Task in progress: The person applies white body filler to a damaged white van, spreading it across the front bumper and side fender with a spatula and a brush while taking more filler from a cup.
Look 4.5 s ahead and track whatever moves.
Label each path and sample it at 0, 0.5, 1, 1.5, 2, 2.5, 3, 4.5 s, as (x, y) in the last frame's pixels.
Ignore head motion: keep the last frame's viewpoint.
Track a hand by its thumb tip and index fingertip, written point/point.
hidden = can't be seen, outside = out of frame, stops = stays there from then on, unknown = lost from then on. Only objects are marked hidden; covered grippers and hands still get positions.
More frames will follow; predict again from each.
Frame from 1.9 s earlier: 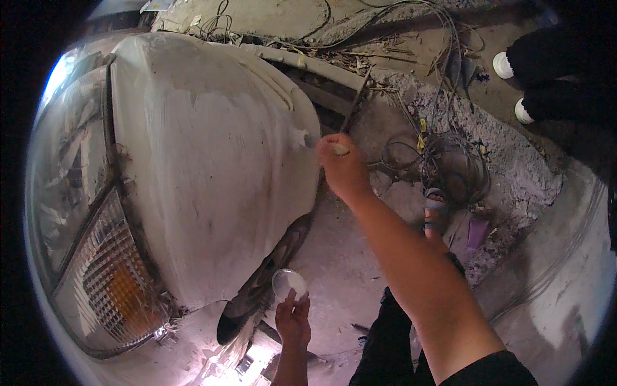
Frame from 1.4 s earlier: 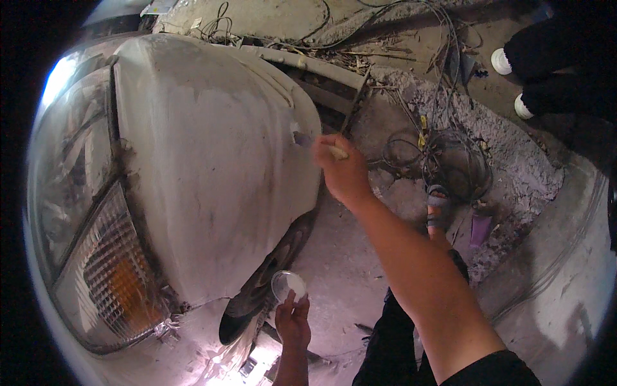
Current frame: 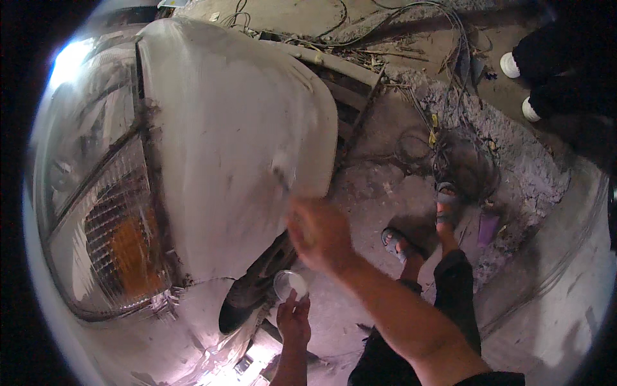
small paint brush: (287, 191) (284, 230) (299, 186) (295, 182) (252, 221) (262, 256) (315, 215) (313, 217)
clear plastic cup of white filler: (291, 287) (289, 292) (289, 298) (288, 298) (290, 296) (287, 299) (297, 296) (293, 290)
left hand: (290, 299)/(294, 302) (289, 305)/(291, 304) (293, 310)/(295, 307) (288, 311)/(291, 308) (295, 310)/(296, 307) (293, 308)/(294, 303) (309, 312)/(302, 303) (302, 306)/(295, 298)
right hand: (288, 225)/(292, 208) (285, 253)/(286, 238) (302, 215)/(300, 199) (298, 216)/(291, 197) (267, 258)/(259, 247) (275, 279)/(269, 265) (313, 232)/(317, 223) (315, 223)/(316, 218)

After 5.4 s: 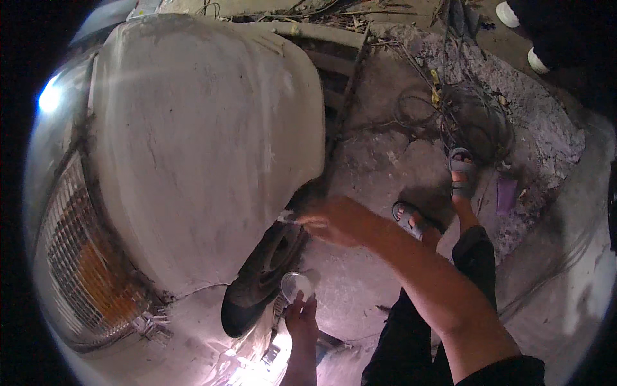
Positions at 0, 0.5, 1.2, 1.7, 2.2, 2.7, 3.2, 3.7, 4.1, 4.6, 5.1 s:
small paint brush: (301, 220) (311, 188) (332, 111) (328, 40) (368, 117) (389, 110) (362, 144) (361, 148) (361, 137) (332, 27) (332, 51)
clear plastic cup of white filler: (298, 287) (301, 286) (303, 274) (322, 247) (329, 217) (350, 184) (354, 152) (356, 163) (350, 177) (337, 213) (336, 249)
left hand: (314, 302)/(303, 293) (314, 302)/(304, 293) (318, 292)/(312, 287) (339, 265)/(323, 256) (333, 234)/(333, 231) (343, 211)/(342, 201) (362, 175)/(358, 171) (366, 183)/(356, 180) (358, 196)/(360, 192) (349, 223)/(347, 222) (341, 265)/(341, 261)
right hand: (311, 230)/(301, 220) (321, 204)/(315, 193) (338, 125)/(337, 117) (337, 36)/(335, 41) (380, 115)/(377, 118) (403, 125)/(392, 114) (379, 156)/(365, 149) (362, 143)/(362, 141) (356, 116)/(361, 120) (337, 21)/(335, 24) (333, 45)/(330, 48)

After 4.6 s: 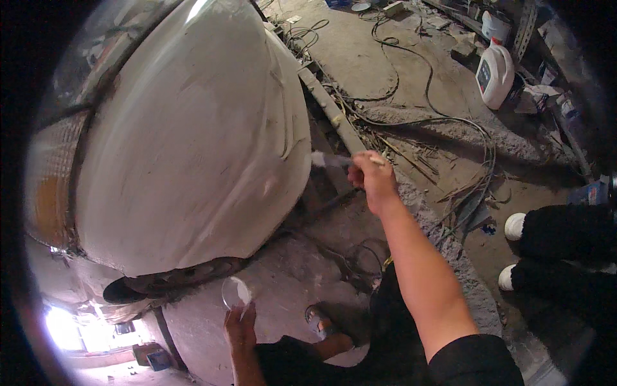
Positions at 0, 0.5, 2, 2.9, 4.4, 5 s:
small paint brush: (347, 161) (332, 177) (330, 146) (293, 237) (279, 253) (310, 185)
clear plastic cup of white filler: (239, 292) (221, 313) (223, 318) (224, 302) stops
left hand: (241, 307)/(242, 304) (217, 327)/(219, 324) (225, 333)/(224, 330) (219, 318)/(224, 311) (225, 317)/(226, 313) (225, 317)/(226, 312)
right hand: (355, 160)/(352, 160) (337, 173)/(334, 172) (335, 148)/(332, 148) (303, 241)/(304, 235) (290, 256)/(291, 248) (317, 186)/(313, 182)

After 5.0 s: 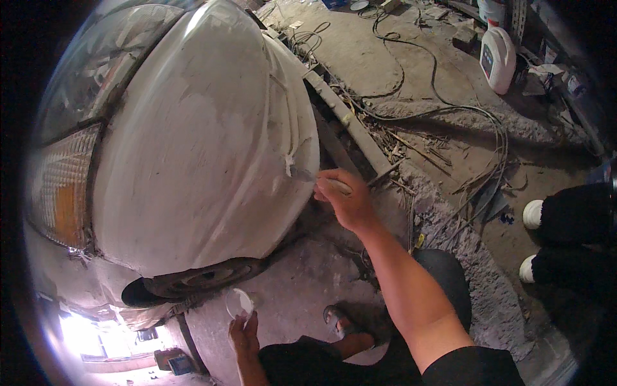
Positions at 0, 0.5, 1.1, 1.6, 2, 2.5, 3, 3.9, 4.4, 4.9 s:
small paint brush: (316, 179) (321, 140) (317, 109) (313, 102) (320, 141) (333, 141) (313, 177) (328, 148) (317, 170) (322, 161)
clear plastic cup of white filler: (241, 303) (244, 309) (242, 315) (244, 314) (240, 315) (241, 311) stops
left hand: (241, 317)/(243, 312) (248, 323)/(244, 319) (240, 328)/(241, 326) (239, 328)/(242, 325) (253, 328)/(244, 327) (240, 324)/(239, 321) (238, 320)/(240, 318) (243, 323)/(243, 320) (245, 320)/(246, 318) (239, 321)/(243, 318)
right hand: (323, 180)/(320, 177) (326, 137)/(326, 140) (318, 111)/(320, 112) (314, 100)/(314, 104) (322, 135)/(322, 137) (334, 146)/(333, 147) (320, 184)/(318, 175) (338, 143)/(336, 149) (320, 163)/(318, 171) (323, 160)/(326, 160)

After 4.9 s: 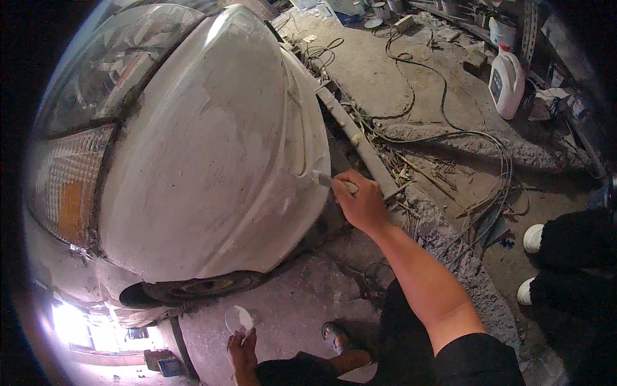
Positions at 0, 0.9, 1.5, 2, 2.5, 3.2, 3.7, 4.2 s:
small paint brush: (334, 183) (317, 181) (256, 266) (261, 264) (272, 218) (294, 169) (234, 303) (240, 352)
clear plastic cup of white filler: (241, 319) (242, 319) (240, 317) (241, 316) (241, 315) (251, 321) (214, 346) (172, 344)
left hand: (238, 332)/(242, 329) (242, 332)/(244, 329) (243, 331)/(245, 329) (240, 330)/(243, 328) (238, 329)/(243, 326) (253, 336)/(254, 334) (215, 359)/(217, 356) (164, 357)/(170, 356)
right hand: (335, 183)/(338, 183) (324, 185)/(326, 178) (272, 291)/(269, 280) (278, 286)/(270, 276) (282, 252)/(281, 242) (305, 186)/(307, 172) (244, 328)/(251, 314) (255, 371)/(262, 354)

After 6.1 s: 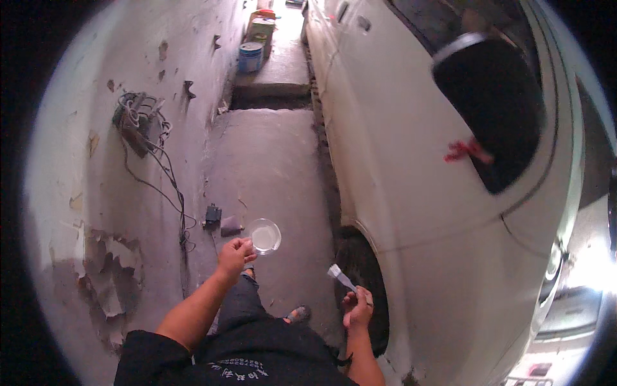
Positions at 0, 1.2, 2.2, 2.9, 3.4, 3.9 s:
small paint brush: (349, 284) (329, 144) (322, 91) stops
clear plastic cup of white filler: (262, 236) (235, 114) (294, 67) (325, 69) (321, 72) (319, 72)
left hand: (249, 240)/(252, 242) (226, 118)/(228, 120) (287, 63)/(287, 66) (320, 63)/(318, 66) (317, 65)/(314, 67) (316, 66)/(312, 69)
right hand: (361, 289)/(359, 287) (337, 149)/(337, 152) (321, 92)/(321, 95) stops

